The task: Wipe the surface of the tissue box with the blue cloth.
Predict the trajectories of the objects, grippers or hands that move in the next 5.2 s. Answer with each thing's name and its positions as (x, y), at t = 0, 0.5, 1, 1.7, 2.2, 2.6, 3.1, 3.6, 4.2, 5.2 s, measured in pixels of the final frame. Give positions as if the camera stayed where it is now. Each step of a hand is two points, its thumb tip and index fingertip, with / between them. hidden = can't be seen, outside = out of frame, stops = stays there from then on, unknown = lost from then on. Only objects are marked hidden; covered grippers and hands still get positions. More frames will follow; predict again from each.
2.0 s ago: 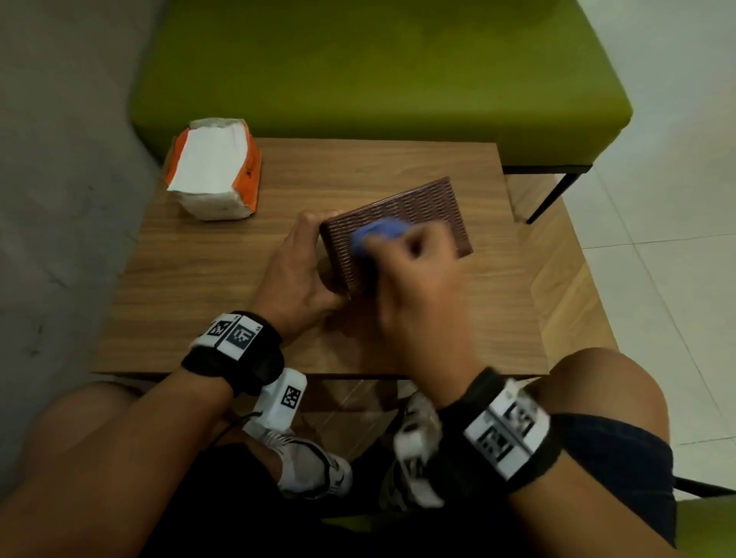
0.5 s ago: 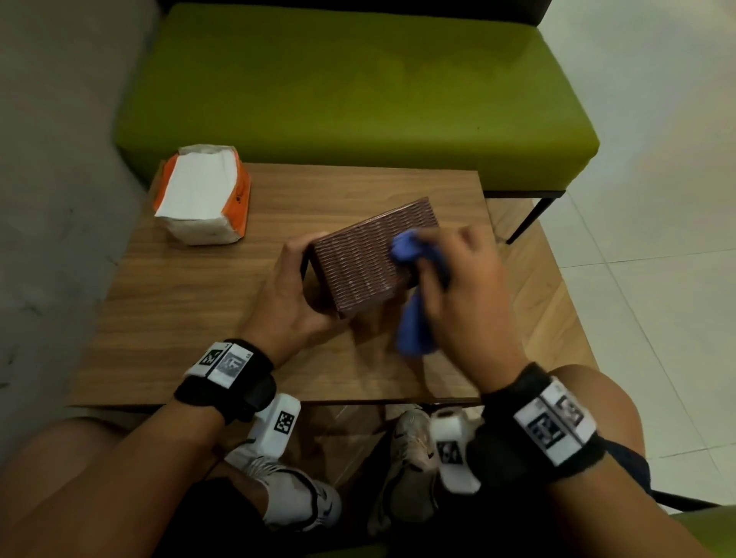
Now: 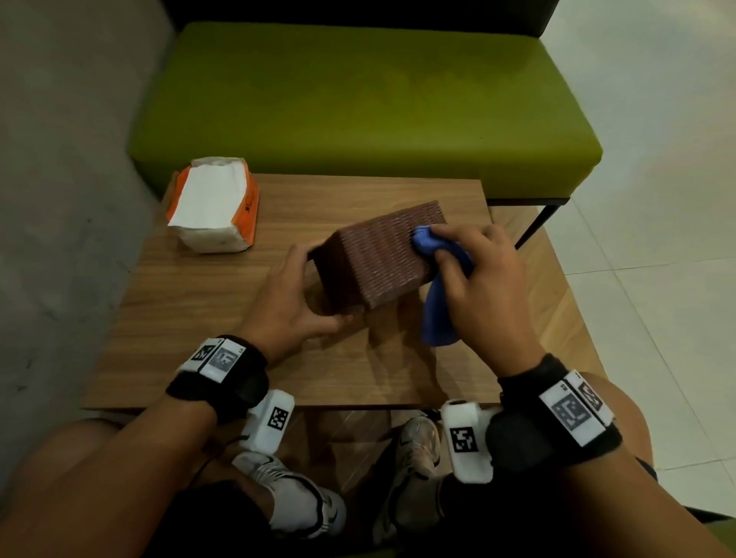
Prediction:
brown woven-pattern tissue box: (377, 258) (383, 247) (391, 253) (386, 252) (377, 255) (381, 261) (413, 228) (394, 255) (370, 253) (381, 268)
blue cloth: (438, 283) (442, 297) (437, 265) (429, 264) (400, 215) (412, 212) (384, 253) (438, 217) (456, 294) (446, 272)
left hand: (355, 322)/(332, 244) (368, 297)/(342, 201) (379, 311)/(352, 222) (378, 311)/(348, 226) (380, 306)/(352, 227) (383, 312)/(354, 235) (377, 312)/(354, 236) (372, 320)/(345, 225) (348, 302)/(346, 211) (349, 321)/(336, 241)
right hand: (443, 252)/(435, 227) (458, 258)/(453, 228) (449, 286)/(445, 262) (439, 286)/(434, 259) (399, 236)/(395, 219) (413, 238)/(407, 216) (382, 286)/(374, 256) (456, 237)/(443, 212) (470, 259)/(466, 232) (451, 295)/(449, 280)

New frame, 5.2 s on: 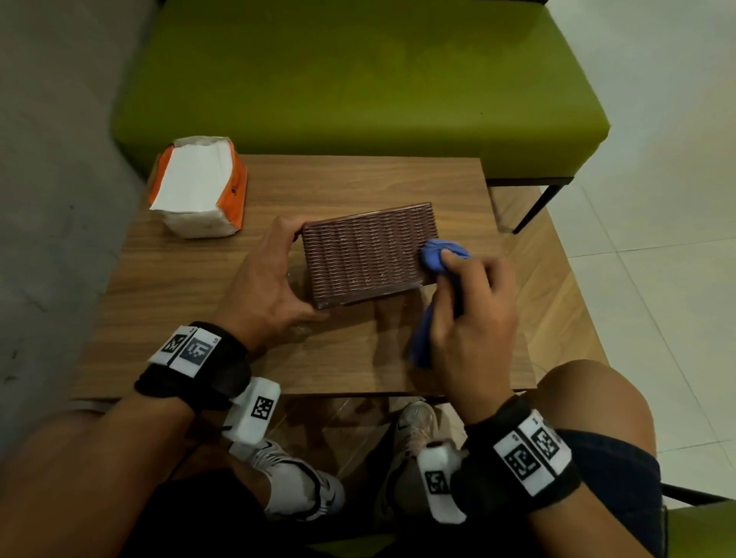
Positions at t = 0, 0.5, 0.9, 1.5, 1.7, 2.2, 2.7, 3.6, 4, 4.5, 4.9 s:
brown woven-pattern tissue box: (371, 254) (372, 257) (372, 259) (365, 264) (427, 235) (421, 251) (375, 266) (380, 248) (382, 255) (381, 251) (361, 232)
blue cloth: (439, 258) (410, 247) (405, 250) (400, 222) (350, 236) (329, 252) (416, 220) (391, 274) (440, 252) (413, 254) (423, 281)
left hand: (339, 309)/(323, 226) (349, 310)/(325, 232) (351, 310)/(328, 234) (349, 316)/(328, 236) (353, 308)/(336, 235) (345, 300)/(334, 237) (352, 320)/(327, 237) (355, 311)/(328, 234) (361, 314)/(331, 234) (362, 311)/(333, 216) (364, 286)/(346, 176)
right hand: (445, 282)/(443, 266) (410, 276)/(407, 258) (405, 280)/(400, 264) (414, 239)/(402, 218) (362, 263)/(351, 242) (342, 272)/(329, 254) (426, 241)/(416, 219) (393, 307)/(383, 285) (451, 275)/(440, 257) (421, 281)/(409, 259) (433, 257)/(423, 229)

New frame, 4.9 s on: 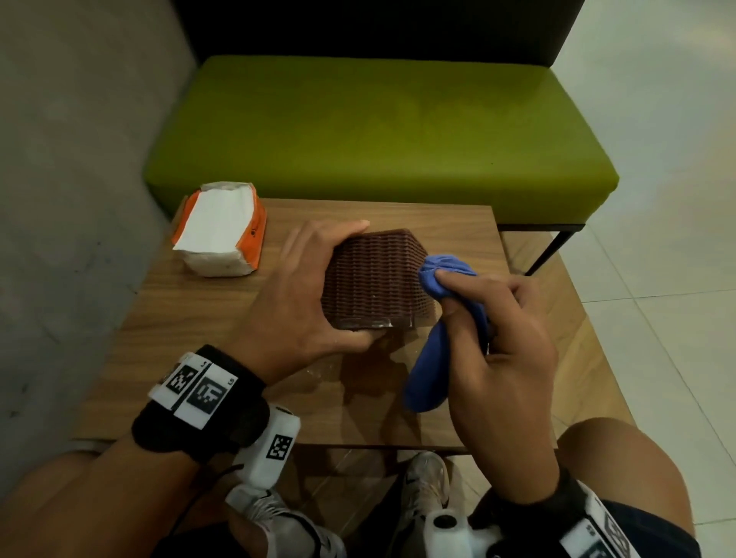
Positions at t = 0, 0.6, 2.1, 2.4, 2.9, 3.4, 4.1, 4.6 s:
brown woven-pattern tissue box: (375, 280) (400, 291) (397, 291) (408, 249) (392, 293) (389, 277) (369, 301) (379, 312)
blue cloth: (437, 334) (461, 286) (453, 265) (376, 271) (435, 248) (446, 262) (391, 249) (419, 234)
left hand: (377, 334)/(362, 226) (382, 346)/(362, 249) (384, 352)/(353, 259) (373, 344)/(351, 261) (381, 353)/(351, 260) (369, 349)/(342, 249) (348, 328)/(347, 291) (339, 330)/(345, 300)
right hand: (448, 309)/(438, 281) (474, 305)/(463, 281) (462, 291)/(450, 268) (384, 304)/(373, 282) (444, 275)/(432, 253) (461, 263)/(445, 244) (395, 293)/(388, 262) (431, 268)/(415, 241)

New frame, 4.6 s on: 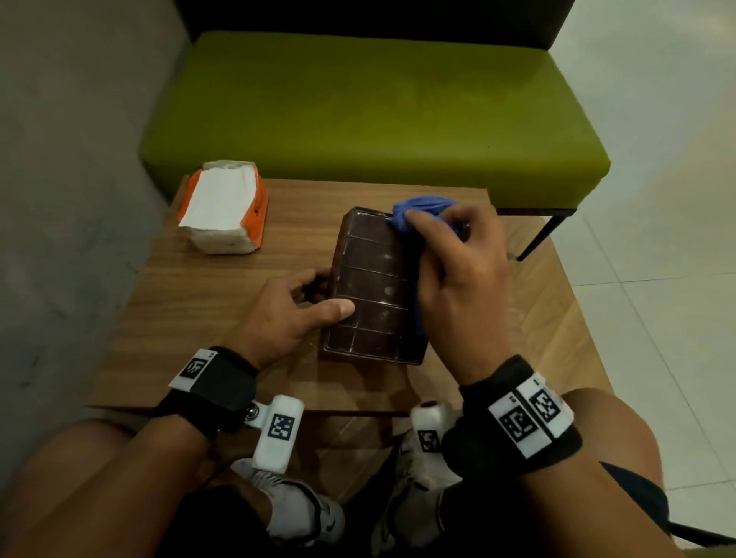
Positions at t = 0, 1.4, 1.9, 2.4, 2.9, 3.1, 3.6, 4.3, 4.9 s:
brown woven-pattern tissue box: (382, 285) (374, 286) (406, 234) (352, 299) (372, 296) (384, 233) (369, 291) (377, 289) (375, 276)
blue cloth: (421, 211) (407, 275) (364, 263) (362, 251) (394, 231) (355, 269) (395, 217) (423, 240) (421, 242)
left hand: (345, 301)/(349, 274) (343, 313)/(343, 280) (350, 327)/(349, 290) (354, 331)/(351, 291) (348, 327)/(347, 290) (343, 322)/(342, 283) (347, 322)/(346, 286) (337, 317)/(337, 282) (336, 314)/(331, 275)
right hand: (432, 242)/(417, 217) (427, 286)/(412, 267) (383, 293)/(368, 274) (381, 282)/(365, 264) (411, 264)/(395, 239) (373, 297)/(360, 277) (411, 255)/(396, 229) (438, 270)/(430, 242) (442, 256)/(431, 227)

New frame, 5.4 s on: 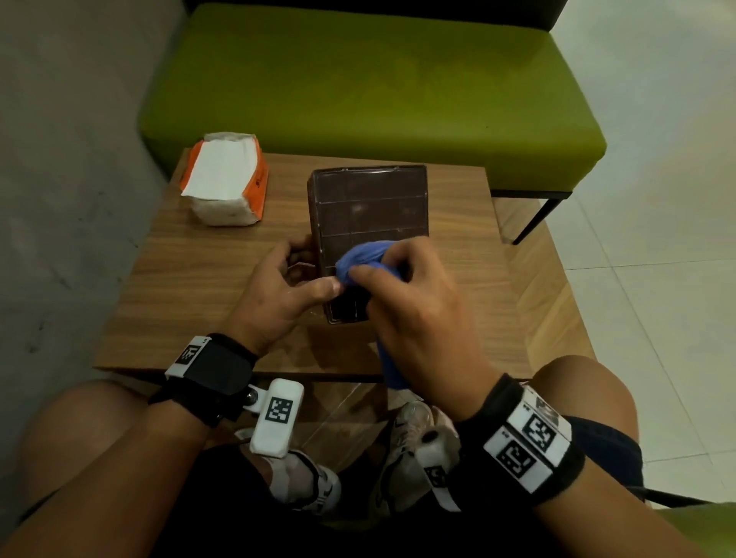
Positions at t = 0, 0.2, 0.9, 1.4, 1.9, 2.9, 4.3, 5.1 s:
brown woven-pattern tissue box: (370, 228) (358, 235) (346, 239) (360, 226) (358, 225) (376, 223) (375, 218) (369, 208)
blue cloth: (366, 259) (403, 229) (398, 225) (409, 225) (402, 234) (389, 257) (392, 254) (388, 268)
left hand: (336, 282)/(322, 238) (345, 291)/(304, 211) (321, 231)/(315, 219) (321, 232)/(322, 224) (321, 240)/(313, 231) (330, 239)/(321, 240) (337, 246)/(339, 233) (331, 238)/(337, 239)
right hand: (379, 286)/(368, 268) (412, 259)/(402, 238) (411, 254)/(391, 234) (414, 262)/(406, 231) (409, 269)/(397, 242) (392, 283)/(383, 258) (396, 282)/(382, 251) (389, 302)/(378, 276)

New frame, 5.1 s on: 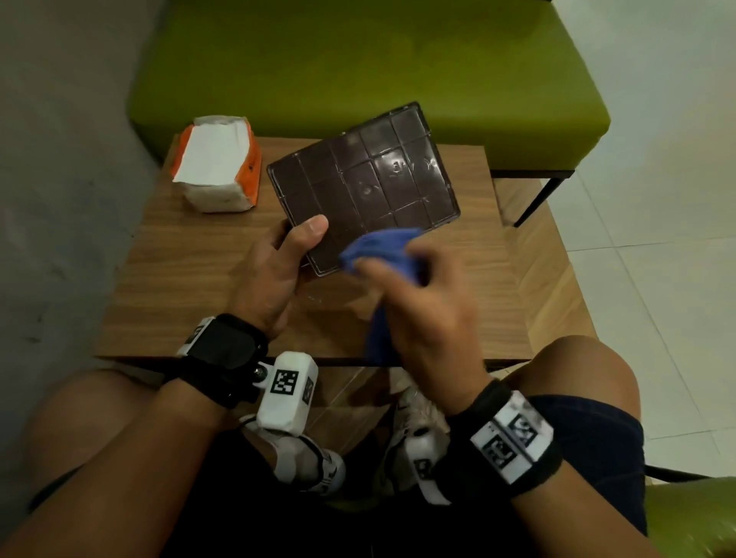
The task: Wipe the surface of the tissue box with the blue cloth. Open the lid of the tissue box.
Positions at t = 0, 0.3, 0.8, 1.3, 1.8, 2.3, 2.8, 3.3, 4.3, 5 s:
brown woven-pattern tissue box: (363, 189) (362, 198) (348, 196) (373, 239) (374, 233) (362, 200) (361, 202) (359, 206) (325, 247) (334, 231)
blue cloth: (384, 250) (400, 231) (374, 217) (430, 181) (435, 185) (414, 270) (429, 226) (446, 190) (454, 229) (462, 224)
left hand: (325, 220)/(333, 222) (324, 227)/(324, 215) (326, 251)/(324, 227) (334, 260)/(328, 228) (331, 253)/(330, 225) (312, 226)/(322, 216) (317, 223)/(323, 211) (315, 228)/(321, 214) (284, 236)/(292, 243) (289, 214)/(296, 225)
right hand: (386, 284)/(374, 257) (410, 264)/(393, 234) (378, 248)/(366, 221) (437, 211)/(425, 185) (441, 219)/(428, 189) (404, 295)/(391, 270) (435, 255)/(426, 226) (446, 221)/(436, 190) (456, 191)/(440, 193) (390, 207)/(390, 198)

